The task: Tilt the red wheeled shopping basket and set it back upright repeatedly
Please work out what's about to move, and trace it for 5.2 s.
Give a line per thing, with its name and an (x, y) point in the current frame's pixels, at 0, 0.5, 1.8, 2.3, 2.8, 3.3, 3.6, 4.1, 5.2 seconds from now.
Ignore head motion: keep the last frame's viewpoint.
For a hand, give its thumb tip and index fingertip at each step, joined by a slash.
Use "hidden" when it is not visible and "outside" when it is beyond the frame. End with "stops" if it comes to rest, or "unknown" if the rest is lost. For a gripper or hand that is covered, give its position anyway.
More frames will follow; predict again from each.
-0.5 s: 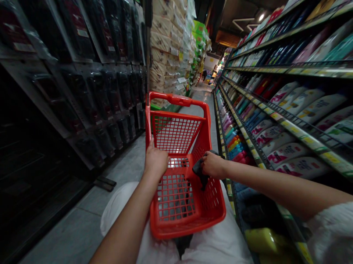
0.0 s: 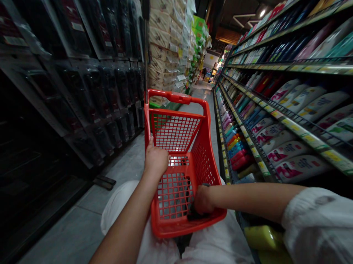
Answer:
dark gray and yellow cloth: (200, 188) (198, 213) (200, 131) (194, 142) (188, 152) (182, 162) (164, 172) (178, 161) (192, 111)
left hand: (171, 155)/(164, 157) (170, 155)/(163, 157) (156, 149)/(157, 147) (162, 149)/(163, 148) (163, 150)/(163, 149) (162, 150)/(162, 149) (161, 150)/(162, 148) (162, 149)/(162, 148) (155, 149)/(157, 146)

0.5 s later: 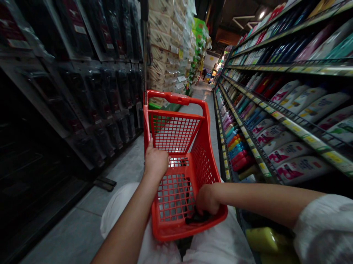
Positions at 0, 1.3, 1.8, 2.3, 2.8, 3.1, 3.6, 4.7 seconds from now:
dark gray and yellow cloth: (200, 214) (201, 132) (194, 143) (188, 153) (183, 163) (165, 173) (179, 162) (192, 112)
left hand: (171, 156)/(164, 158) (157, 150)/(158, 149) (163, 151)/(164, 149) (164, 151)/(164, 150) (163, 151)/(163, 150) (162, 151)/(163, 149) (163, 151)/(163, 149) (156, 150)/(158, 147)
right hand: (209, 210)/(203, 217) (202, 129)/(203, 131) unknown

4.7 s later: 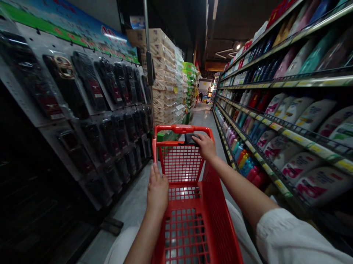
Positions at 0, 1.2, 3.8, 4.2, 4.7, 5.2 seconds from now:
dark gray and yellow cloth: (192, 139) (207, 162) (212, 232) (212, 174) (208, 195) (215, 224)
right hand: (198, 145)/(192, 139) (209, 164)/(209, 166) (211, 245)/(208, 245) (210, 182)/(212, 183) (215, 199)/(216, 203) (221, 235)/(217, 237)

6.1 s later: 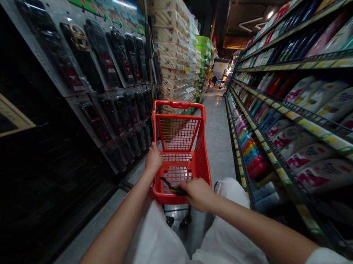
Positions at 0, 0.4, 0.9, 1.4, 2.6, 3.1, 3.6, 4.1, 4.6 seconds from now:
red wheeled shopping basket: (179, 157) (176, 156) (175, 155) (175, 153) (176, 149) (179, 148) (181, 145) stops
dark gray and yellow cloth: (178, 189) (182, 193) (193, 153) (196, 145) (218, 123) (218, 112) (232, 126) (226, 126) (224, 126)
left hand: (157, 154)/(152, 143) (153, 150)/(153, 141) (154, 146)/(156, 136) (161, 139)/(160, 133) (183, 155)/(179, 162) (189, 153)/(183, 162) (190, 151)/(185, 161) (191, 151)/(187, 160) (191, 149)/(185, 157)
right hand: (185, 196)/(179, 193) (193, 200)/(181, 193) (198, 153)/(191, 151) (203, 147)/(195, 141) (227, 129)/(218, 122) (221, 118)/(217, 113) (232, 125)/(238, 118) (223, 137)/(232, 123) (220, 137)/(227, 124)

